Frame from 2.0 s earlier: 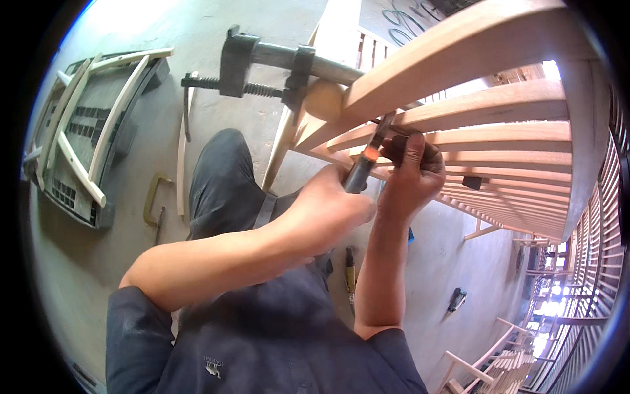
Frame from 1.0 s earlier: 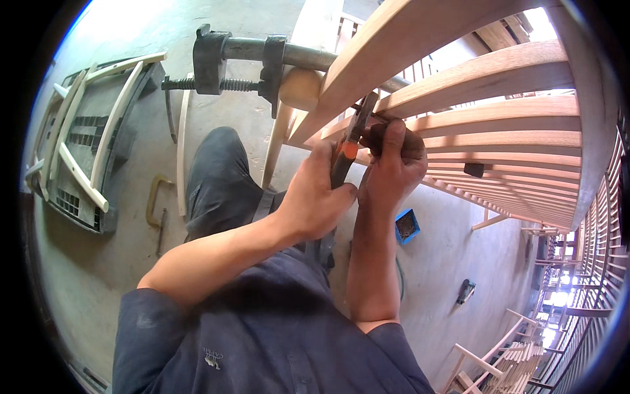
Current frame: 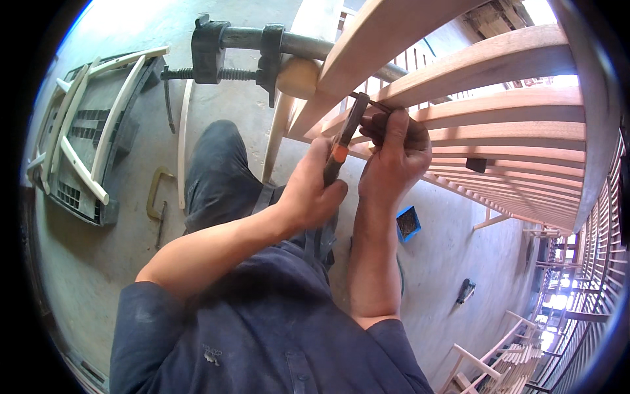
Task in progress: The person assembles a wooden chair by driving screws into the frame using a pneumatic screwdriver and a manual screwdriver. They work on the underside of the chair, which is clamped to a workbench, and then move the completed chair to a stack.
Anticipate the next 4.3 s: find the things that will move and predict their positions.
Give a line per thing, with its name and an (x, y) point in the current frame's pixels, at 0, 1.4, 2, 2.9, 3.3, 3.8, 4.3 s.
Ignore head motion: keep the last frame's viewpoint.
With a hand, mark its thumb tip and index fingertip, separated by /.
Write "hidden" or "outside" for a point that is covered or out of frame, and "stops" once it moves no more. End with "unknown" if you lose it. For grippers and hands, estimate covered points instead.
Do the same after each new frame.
orange-handled pliers: (341, 150) (196, 219) hidden hidden hidden hidden hidden
thin metal screwdriver bit: (377, 105) (412, 118) (398, 129) (369, 113) (372, 114) (365, 108) (365, 97)
left hand: (335, 181)/(337, 159) (197, 233)/(190, 226) (180, 24)/outside (320, 102)/(343, 53) (310, 96)/(324, 61) (323, 92)/(332, 57) (310, 82)/(321, 46)
right hand: (402, 111)/(391, 114) (431, 123)/(424, 116) (411, 139)/(407, 129) (394, 118)/(383, 120) (367, 109)/(364, 108) (361, 101)/(359, 107) (359, 93)/(359, 101)

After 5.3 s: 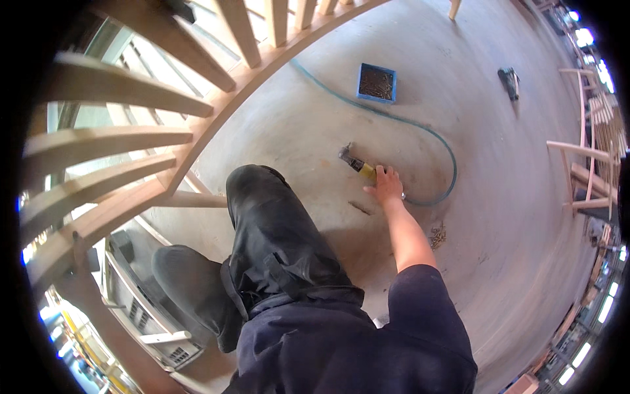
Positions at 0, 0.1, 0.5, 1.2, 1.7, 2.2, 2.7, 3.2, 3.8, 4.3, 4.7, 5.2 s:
yellow pneumatic screwdriver with hose: (365, 170) (364, 172) (360, 183) (260, 293) (226, 307) (226, 301) (218, 299) (214, 299) (218, 304) (150, 269) (149, 257) (155, 257)
left hand: (75, 239)/(60, 241) (81, 240)/(65, 239) (96, 228)/(72, 226) (87, 235)/(57, 232) (153, 258)/(133, 248) (146, 267)/(144, 253) (139, 253)/(142, 235) (142, 245)/(146, 227) (135, 244)/(142, 233) unknown
right hand: (368, 190)/(379, 168) (367, 188)/(378, 170) (383, 185)/(360, 197) (331, 273)/(294, 305) (286, 302)/(268, 307) (285, 289)/(271, 309) (274, 285)/(264, 309) (271, 299)/(258, 301) (281, 313)/(253, 294) (206, 231)/(178, 286) (190, 241)/(169, 281) (191, 247)/(174, 293)

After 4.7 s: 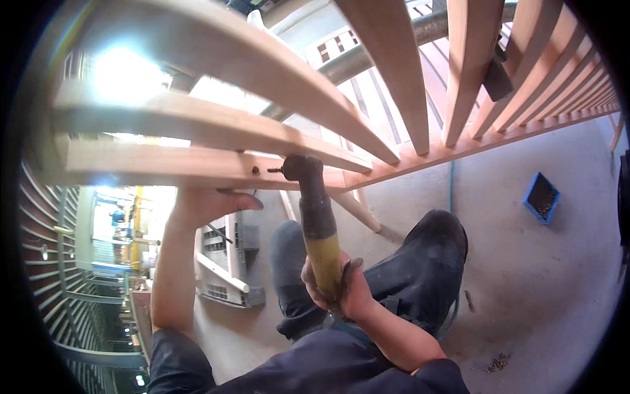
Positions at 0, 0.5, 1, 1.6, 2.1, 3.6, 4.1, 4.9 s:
yellow pneumatic screwdriver with hose: (322, 246) (320, 261) (316, 261) (306, 260) (307, 253) (322, 243) stops
left hand: (256, 213)/(247, 170) (239, 214)/(231, 182) (237, 218)/(231, 176) (220, 210)/(221, 182) (248, 212)/(249, 177) (316, 198)/(329, 189) (317, 194)/(322, 192) (318, 198)/(321, 198)
right hand: (366, 258)/(307, 266) (365, 264)/(302, 277) (360, 266)/(298, 274) (348, 267)/(286, 272) (344, 258)/(293, 269) (388, 241)/(317, 265) (379, 236)/(320, 269) (385, 240)/(320, 271)

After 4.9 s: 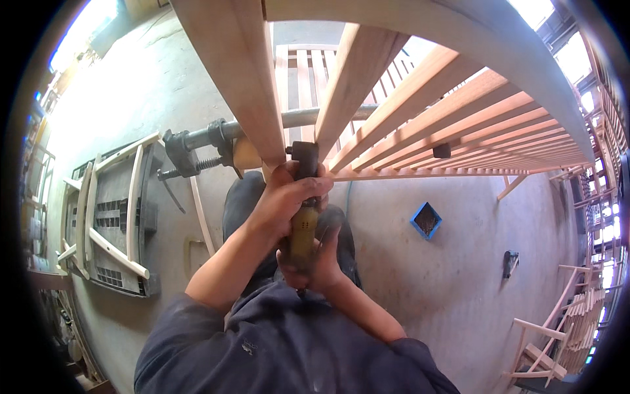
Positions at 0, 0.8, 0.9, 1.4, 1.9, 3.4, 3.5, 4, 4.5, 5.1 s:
metal pipe clamp: (200, 144) (200, 144) (200, 144) (200, 144) (200, 144) (207, 135) (206, 135) (189, 142) (223, 133) (228, 117)
left hand: (327, 182)/(323, 182) (327, 181)/(321, 176) (327, 182)/(322, 175) (325, 177)/(319, 173) (323, 175)/(315, 171) (164, 172)/(187, 185) (166, 171)/(188, 185) (176, 196)/(163, 168) (202, 191)/(209, 194) (246, 125)/(229, 80)
right hand: (344, 222)/(282, 246) (331, 220)/(285, 238) (328, 222)/(286, 238) (325, 218)/(284, 240) (318, 212)/(281, 242) (361, 301)/(367, 303) (361, 302)/(367, 304) (383, 220)/(388, 212) (314, 183)/(311, 159) (340, 139)/(318, 114)

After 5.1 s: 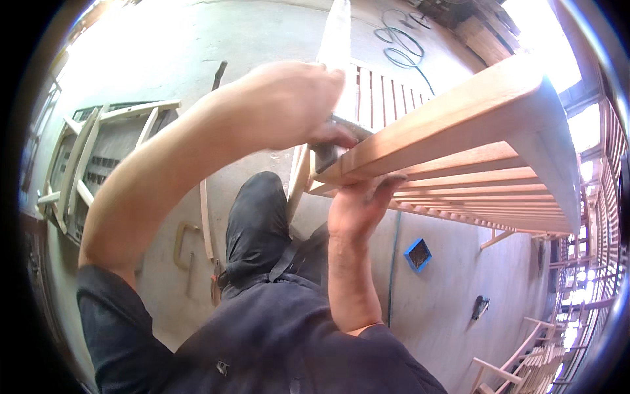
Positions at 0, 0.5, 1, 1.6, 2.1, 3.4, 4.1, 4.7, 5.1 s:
metal pipe clamp: (330, 133) (294, 132) (205, 189) (229, 195) (229, 195) hidden hidden hidden hidden
left hand: (344, 148)/(328, 91) (314, 137)/(282, 136) (212, 162)/(213, 165) (236, 131)/(228, 126) (359, 129)/(348, 134) (368, 103)/(349, 136) (529, 204)/(517, 184) (530, 218)/(525, 192) (556, 231)/(558, 214)
right hand: (405, 183)/(384, 150) (348, 185)/(362, 147) (451, 269)/(467, 245) (565, 145)/(561, 147) (577, 151)/(558, 148) (554, 141)/(557, 161) (523, 206)/(515, 161) (533, 300)/(523, 300) (536, 293)/(529, 294)

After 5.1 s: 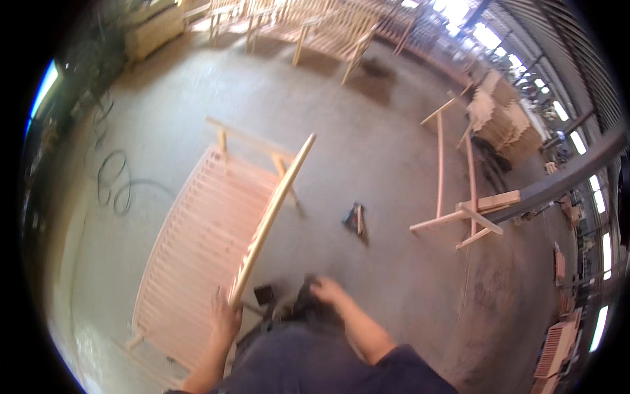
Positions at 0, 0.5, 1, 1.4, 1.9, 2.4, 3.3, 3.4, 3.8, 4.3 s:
slatted wooden bench chair: (241, 258) (241, 258) (241, 258) (237, 276) (238, 276) (244, 266) (242, 267) (242, 268) (239, 281) (237, 282)
left hand: (239, 308)/(227, 292) (279, 220)/(269, 210) (286, 210)/(282, 207) (287, 210)/(282, 205) (268, 261)/(254, 250) (256, 295)/(249, 290) (260, 290)/(251, 286) (260, 290)/(248, 283) (244, 333)/(237, 329) (244, 331)/(239, 330)
right hand: (311, 288)/(315, 280) (305, 201)/(302, 206) (298, 174)/(295, 181) (299, 176)/(297, 182) (310, 151)/(308, 159) (295, 156)/(303, 159) (298, 156)/(307, 156) (293, 167)/(296, 164) (300, 197)/(287, 194) (303, 189)/(294, 192)

